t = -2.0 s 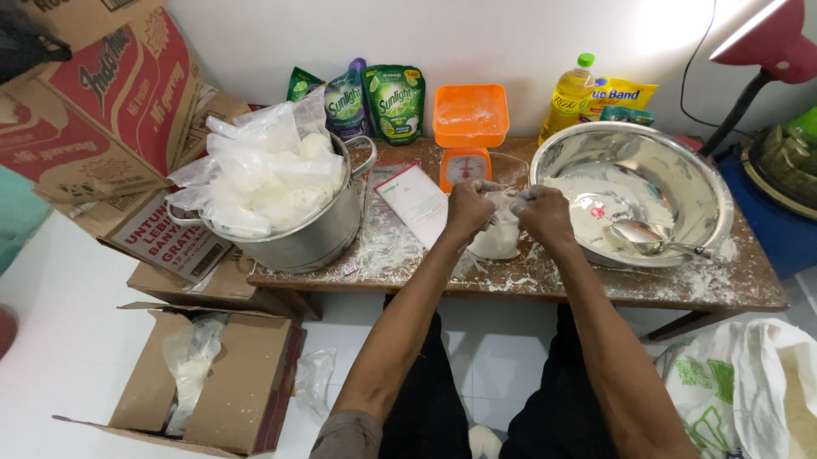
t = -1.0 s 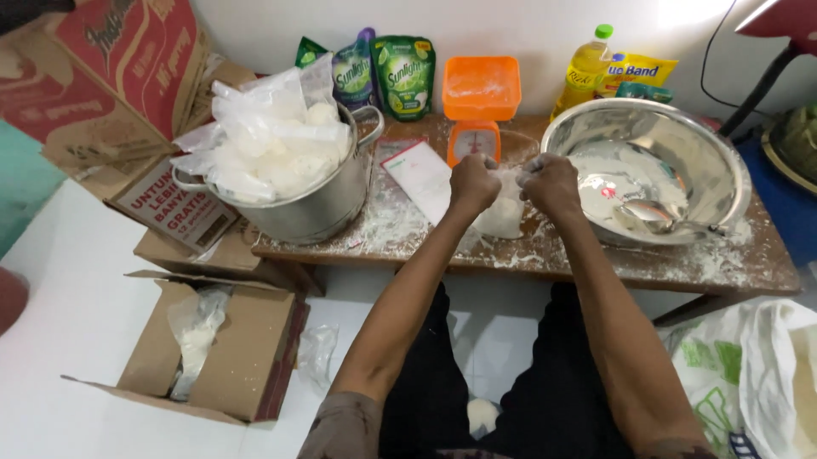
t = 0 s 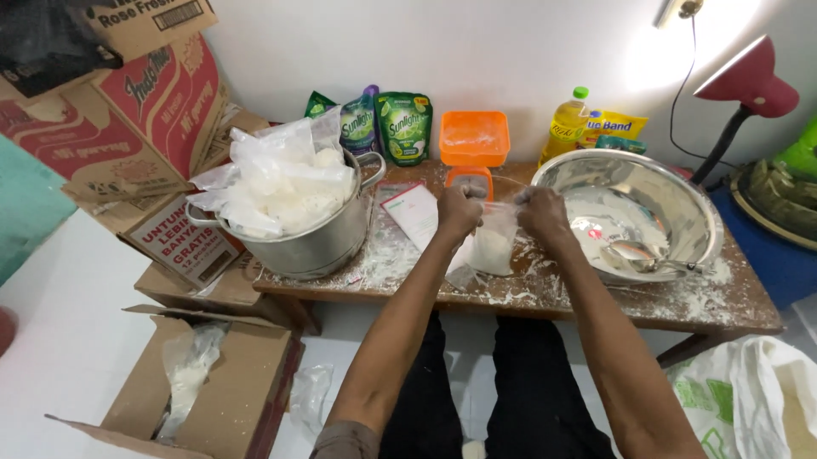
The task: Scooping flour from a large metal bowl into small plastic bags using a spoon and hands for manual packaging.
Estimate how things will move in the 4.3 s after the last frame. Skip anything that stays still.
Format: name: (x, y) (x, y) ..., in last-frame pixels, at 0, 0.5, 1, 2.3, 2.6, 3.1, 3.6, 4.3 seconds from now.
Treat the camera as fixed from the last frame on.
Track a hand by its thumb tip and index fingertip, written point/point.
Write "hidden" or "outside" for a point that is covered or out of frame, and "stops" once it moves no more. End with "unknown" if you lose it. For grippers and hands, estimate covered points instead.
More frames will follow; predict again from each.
left hand: (474, 210)/(483, 196) (467, 212)/(475, 201) (477, 206)/(484, 200) (478, 206)/(480, 195) (484, 225)/(485, 208) (473, 215)/(472, 213) (476, 220)/(474, 218) (481, 218)/(475, 213)
right hand: (521, 214)/(515, 204) (521, 213)/(524, 195) (511, 219)/(513, 214) (525, 227)/(523, 227) (529, 221)/(525, 225) (534, 220)/(535, 225) (527, 219)/(530, 223) (524, 217)/(524, 215)

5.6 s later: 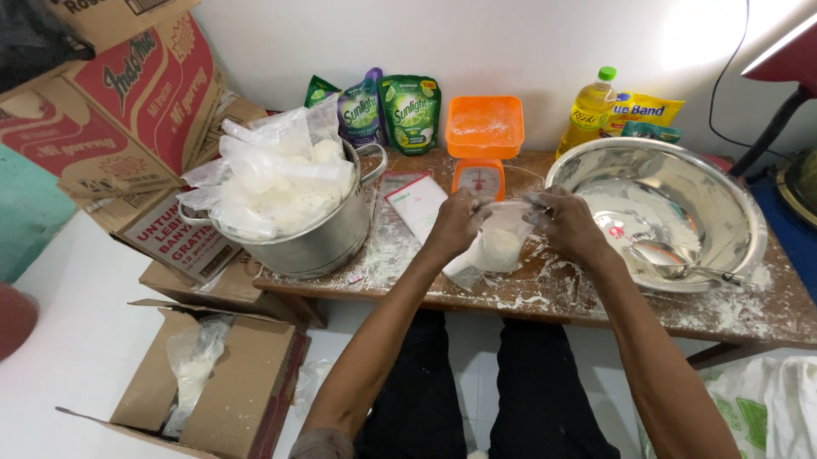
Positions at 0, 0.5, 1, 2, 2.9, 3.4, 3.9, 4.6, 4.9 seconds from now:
left hand: (489, 211)/(491, 200) (488, 207)/(486, 212) (490, 217)/(485, 223) (492, 221)/(488, 225) (487, 209)/(485, 212) (489, 210)/(486, 212) (487, 207)/(489, 217) (488, 206)/(494, 205) (482, 213)/(501, 208)
right hand: (532, 216)/(524, 203) (513, 217)/(515, 207) (486, 233)/(499, 219) (489, 228)/(499, 223) (515, 229)/(517, 207) (520, 233)/(519, 223) (527, 209)/(529, 201) (532, 209)/(522, 209) (532, 215)/(518, 211)

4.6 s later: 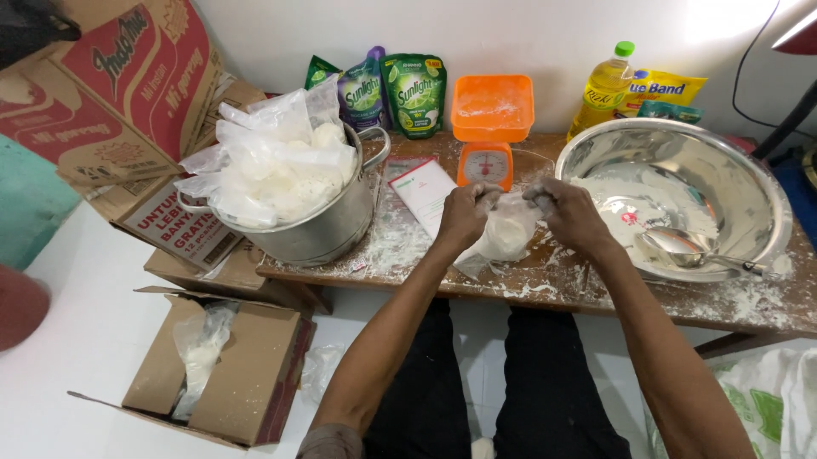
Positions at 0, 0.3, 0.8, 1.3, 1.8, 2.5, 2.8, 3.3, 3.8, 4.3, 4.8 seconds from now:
left hand: (495, 196)/(501, 195) (488, 203)/(508, 198) (504, 203)/(505, 198) (504, 201)/(507, 200) (493, 202)/(504, 195) (503, 211)/(506, 200) (503, 212)/(502, 206) (504, 219)/(500, 219) (504, 220)/(503, 217) (504, 226)/(504, 221) (506, 227)/(506, 221)
right hand: (541, 199)/(530, 200) (541, 206)/(526, 201) (534, 208)/(536, 212) (538, 207)/(538, 211) (540, 205)/(532, 200) (532, 217)/(525, 200) (504, 230)/(544, 181) (507, 228)/(511, 226) (505, 229)/(508, 229) (503, 231)/(512, 228) (513, 224)/(510, 229)

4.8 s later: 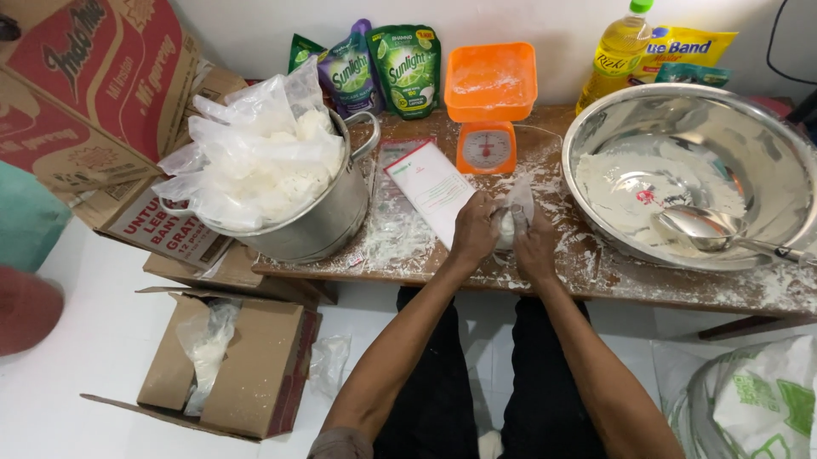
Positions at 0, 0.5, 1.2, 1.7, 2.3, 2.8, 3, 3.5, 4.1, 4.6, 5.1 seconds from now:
left hand: (506, 211)/(505, 206) (502, 209)/(502, 204) (504, 196)/(501, 196) (500, 190)/(497, 206) (503, 198)/(498, 189) (498, 194)/(499, 202) (499, 195)/(497, 201) (494, 192)/(503, 186) (505, 211)/(500, 197) (498, 198)/(500, 208) (510, 212)/(504, 199)
right hand: (512, 210)/(509, 214) (508, 209)/(509, 214) (542, 196)/(538, 188) (539, 198)/(537, 203) (537, 208)/(537, 204) (540, 204)/(539, 207) (538, 205)/(538, 207) (535, 210)/(526, 193) (529, 230)/(534, 202) (536, 210)/(534, 203) (531, 229)/(535, 206)

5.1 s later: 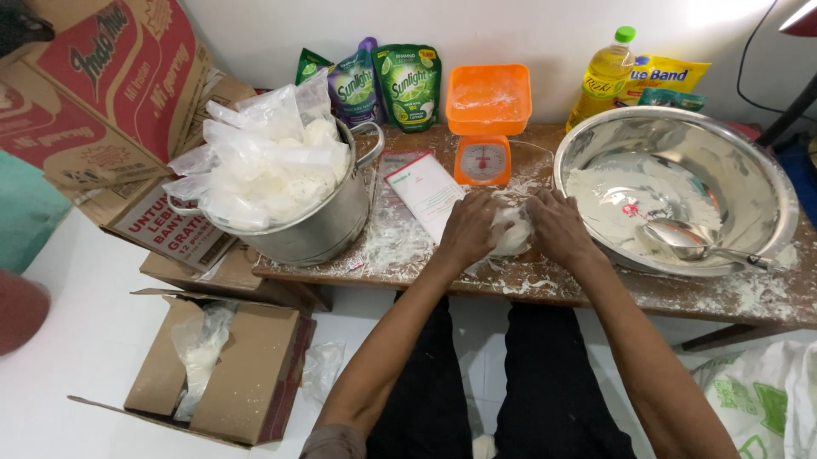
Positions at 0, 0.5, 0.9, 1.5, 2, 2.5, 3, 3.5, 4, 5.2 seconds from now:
small clear plastic bag of flour: (511, 232) (510, 234) (512, 235) (511, 231) (511, 234) (506, 237) (508, 234) (517, 221) (525, 196) (390, 143)
left hand: (509, 219)/(503, 208) (499, 213)/(499, 219) (503, 221)/(501, 220) (504, 218)/(497, 219) (503, 217)/(502, 216) (504, 217)/(499, 217) (498, 217)/(496, 217) (505, 197)/(502, 195) (516, 166)/(512, 169) (360, 110)/(359, 110)
right hand: (528, 238)/(531, 217) (527, 229)/(526, 214) (535, 233)/(530, 218) (528, 226)/(527, 219) (531, 221)/(528, 218) (519, 229)/(521, 219) (534, 221)/(533, 217) (540, 194)/(541, 197) (554, 164)/(552, 166) (401, 99)/(411, 94)

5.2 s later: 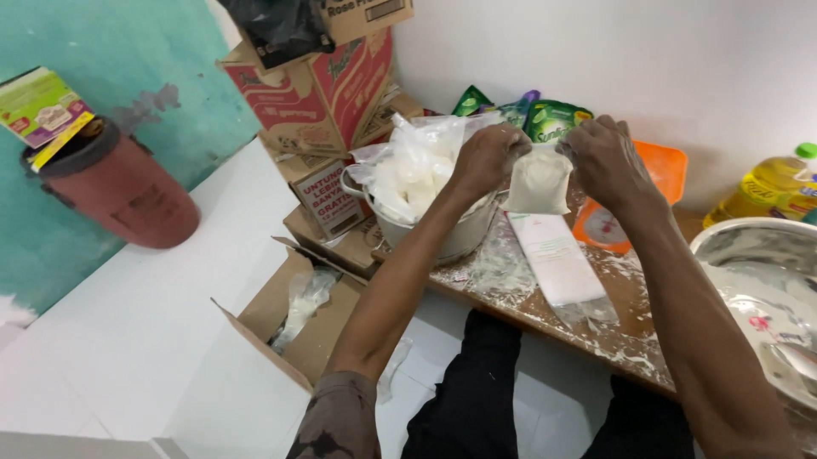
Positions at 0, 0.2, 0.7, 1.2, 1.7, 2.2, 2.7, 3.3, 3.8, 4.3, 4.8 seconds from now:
small clear plastic bag of flour: (539, 181) (503, 169) (448, 132) (455, 143) (446, 162) (446, 171) (453, 171) (455, 169) (455, 177) stops
left hand: (528, 147)/(526, 147) (489, 138)/(487, 134) (432, 101)/(428, 106) (439, 119)/(437, 123) (432, 150)/(433, 151) (433, 159)/(435, 161) (438, 163)/(436, 159) (438, 161)/(439, 155) (435, 174)/(439, 167) (447, 167)/(433, 151) (536, 163)/(529, 153)
right hand: (562, 148)/(571, 146) (522, 131)/(532, 134) (467, 90)/(474, 92) (479, 106)/(476, 110) (464, 139)/(459, 137) (466, 150)/(463, 150) (468, 151)/(464, 148) (472, 141)/(461, 140) (470, 156)/(459, 156) (469, 161)/(468, 145) (546, 175)/(548, 161)

